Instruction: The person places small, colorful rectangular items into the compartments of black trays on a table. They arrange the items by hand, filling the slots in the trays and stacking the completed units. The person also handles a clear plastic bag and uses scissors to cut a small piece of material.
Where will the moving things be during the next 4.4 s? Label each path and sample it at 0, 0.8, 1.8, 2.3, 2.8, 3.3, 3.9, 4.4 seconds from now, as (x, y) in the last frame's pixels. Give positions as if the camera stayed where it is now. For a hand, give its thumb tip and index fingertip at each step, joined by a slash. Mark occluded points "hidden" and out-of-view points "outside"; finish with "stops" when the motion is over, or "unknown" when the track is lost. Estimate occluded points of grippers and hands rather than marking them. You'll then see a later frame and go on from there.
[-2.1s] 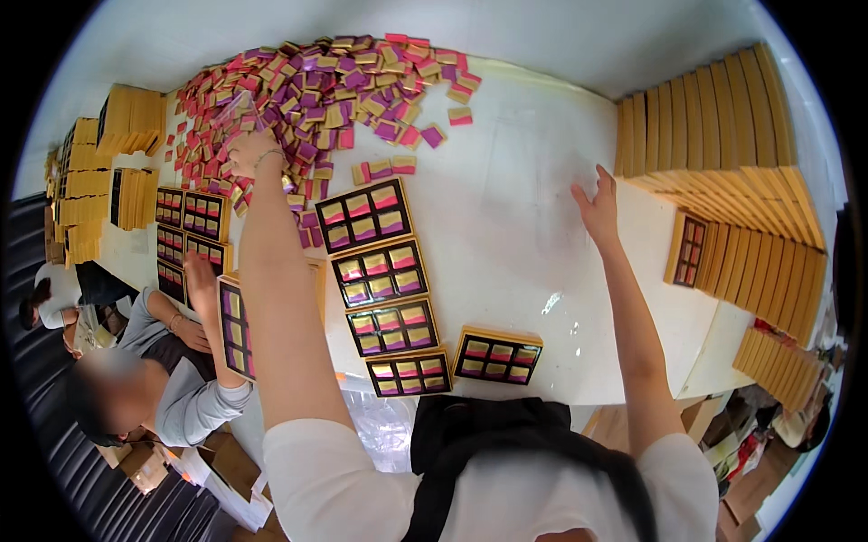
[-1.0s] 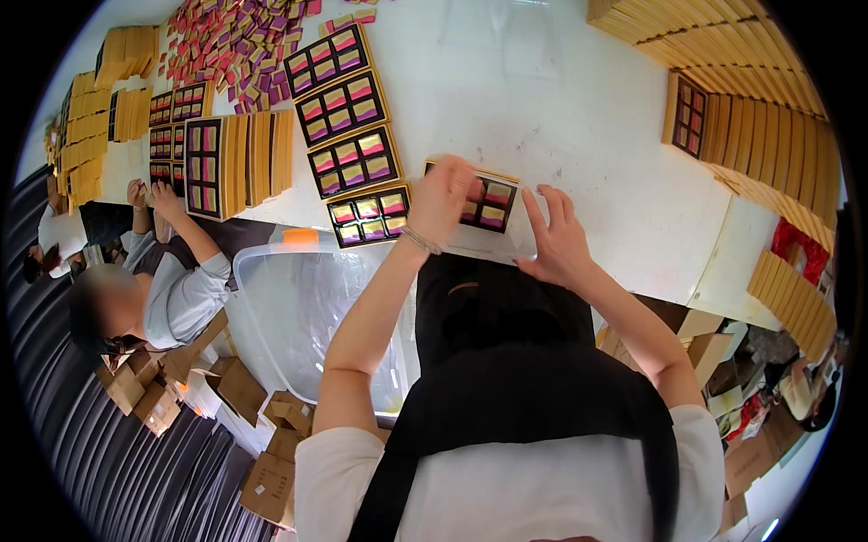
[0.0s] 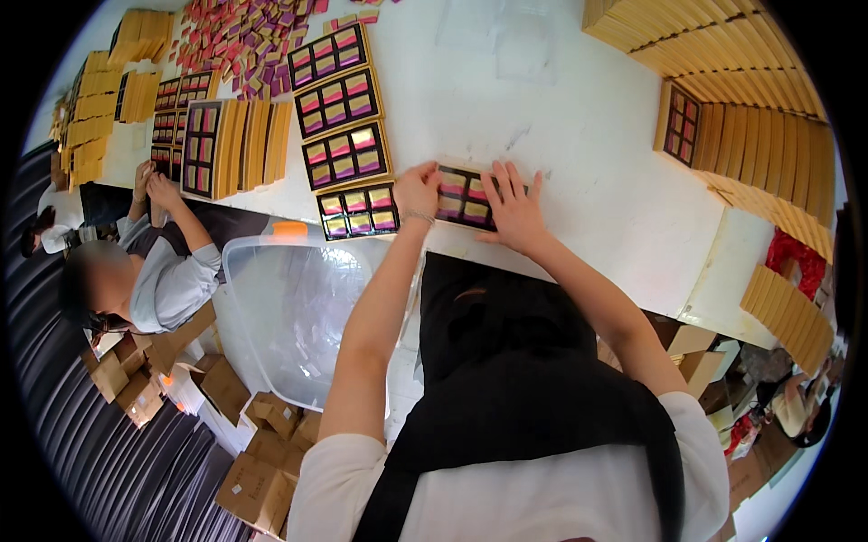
black and gold six-slot tray: (468, 198) (564, 228) stops
black and gold six-slot tray: (359, 211) (415, 199) (454, 181) (472, 167) (481, 159) (566, 158) stops
clear plastic lid: (468, 198) (560, 232) stops
clear plastic lid: hidden (573, 118) (486, 159) (486, 168) (481, 159) (566, 158) stops
left hand: (439, 174)/(432, 164) (375, 219)/(374, 213) (387, 181)/(382, 169) (418, 183)/(423, 177) (435, 169)/(431, 167) (498, 185)/(494, 179) (479, 66)/(476, 37) (522, 89)/(520, 67)
right hand: (483, 234)/(489, 176) (561, 139)/(570, 126) (496, 192)/(496, 111) (511, 202)/(492, 132) (486, 194)/(465, 133) (518, 138)/(536, 120) (597, 253)/(612, 240) (647, 367)/(655, 362)

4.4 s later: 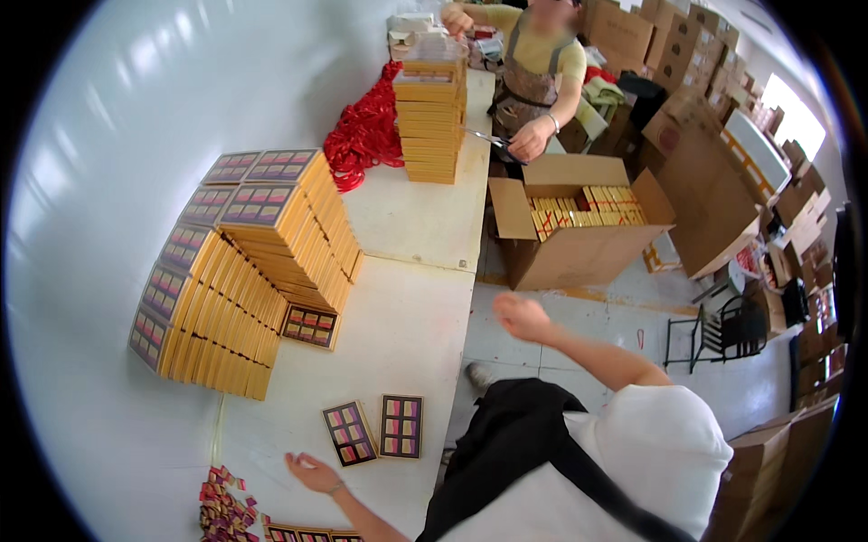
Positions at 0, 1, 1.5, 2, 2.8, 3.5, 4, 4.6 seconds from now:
scissors with dark blue handles: (499, 142) (488, 125) (535, 111) (531, 80) (517, 51) (511, 52) (511, 52) (518, 51)
left hand: (300, 456)/(286, 454) (492, 115)/(503, 126) (478, 74)/(461, 71) (486, 67)/(486, 69) (490, 79)/(507, 84) (488, 87)/(514, 92) (498, 88)/(515, 93) (508, 85)/(510, 86)
right hand: (501, 319)/(495, 311) (511, 164)/(506, 129) (531, 128)/(527, 109) (552, 103)/(524, 101) (524, 45)/(514, 68) (519, 44)/(504, 69) (519, 44)/(503, 69) (523, 49)/(516, 66)

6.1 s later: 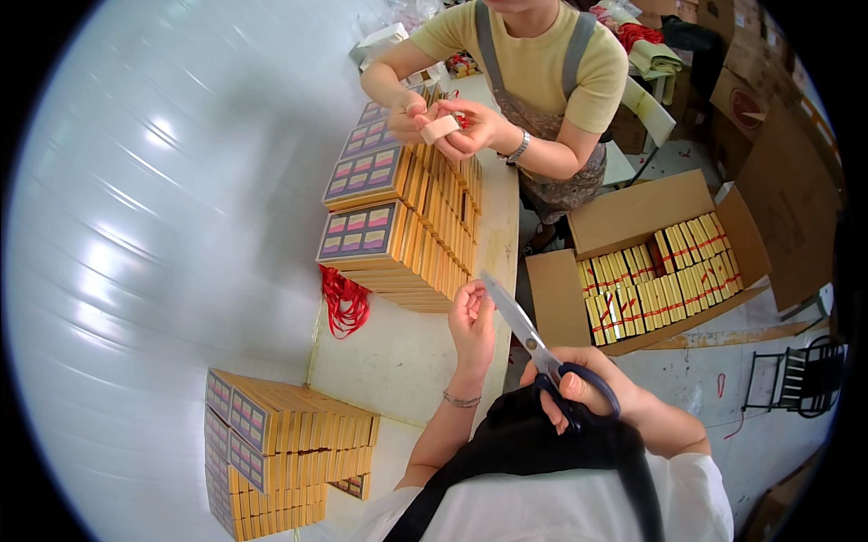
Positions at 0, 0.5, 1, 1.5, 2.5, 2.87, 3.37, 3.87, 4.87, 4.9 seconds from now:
scissors with dark blue handles: (538, 352) (546, 334) (513, 255) (441, 87) hidden hidden hidden hidden hidden hidden
left hand: (487, 291)/(489, 284) (485, 294)/(488, 288) (481, 290)/(484, 284) (412, 305)/(412, 298) outside outside outside outside outside outside
right hand: (564, 379)/(525, 383) (579, 363)/(532, 366) (538, 280)/(500, 276) (501, 124)/(487, 127) outside/(439, 541) outside outside outside outside outside

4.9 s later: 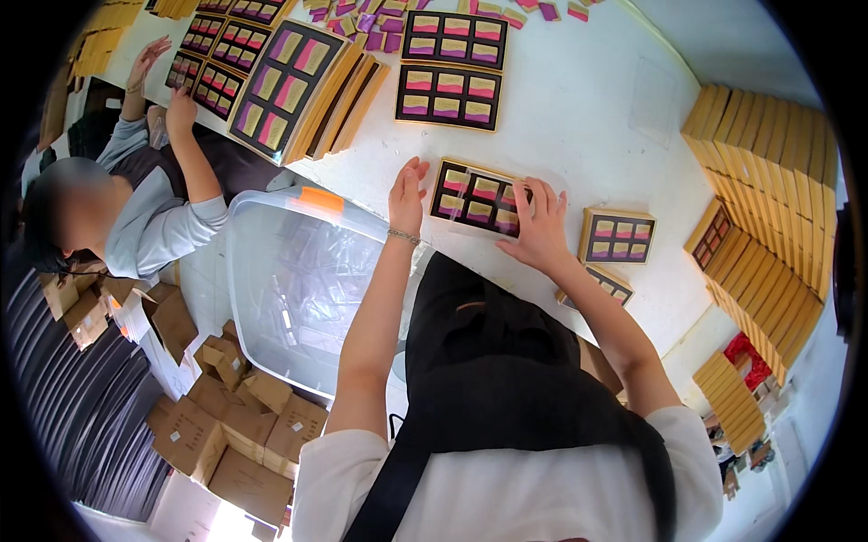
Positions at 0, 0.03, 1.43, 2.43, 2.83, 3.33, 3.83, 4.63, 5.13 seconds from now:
black and gold six-slot tray: (480, 199) (481, 200) (537, 255) stops
black and gold six-slot tray: (448, 96) (448, 96) (454, 116) (460, 139) (466, 141) (567, 175) (581, 178) stops
black and gold six-slot tray: (454, 39) (454, 39) (454, 39) (454, 39) (454, 39) (454, 39) (454, 39) (486, 62) (484, 64)
clear plastic lid: (481, 205) (482, 204) (537, 255) stops
clear plastic lid: (654, 103) (654, 103) (603, 135) (457, 140) (463, 142) (566, 175) (581, 178) stops
clear plastic lid: hidden hidden hidden hidden hidden (321, 260) (480, 19) (487, 60) (484, 63)
left hand: (412, 166)/(417, 157) (413, 166)/(419, 157) (401, 125)/(396, 114) (432, 137)/(420, 124) (317, 265)/(313, 257) (315, 290)/(313, 283) (457, 29)/(405, 6) (422, 29)/(445, 40) (438, 42)/(433, 42)
right hand: (500, 240)/(511, 179) (503, 242)/(516, 182) (578, 152)/(614, 109) (475, 170)/(472, 115) (481, 167)/(479, 112) (571, 216)/(576, 151) (511, 90)/(532, 11) (518, 101)/(505, 29) (510, 106)/(501, 35)

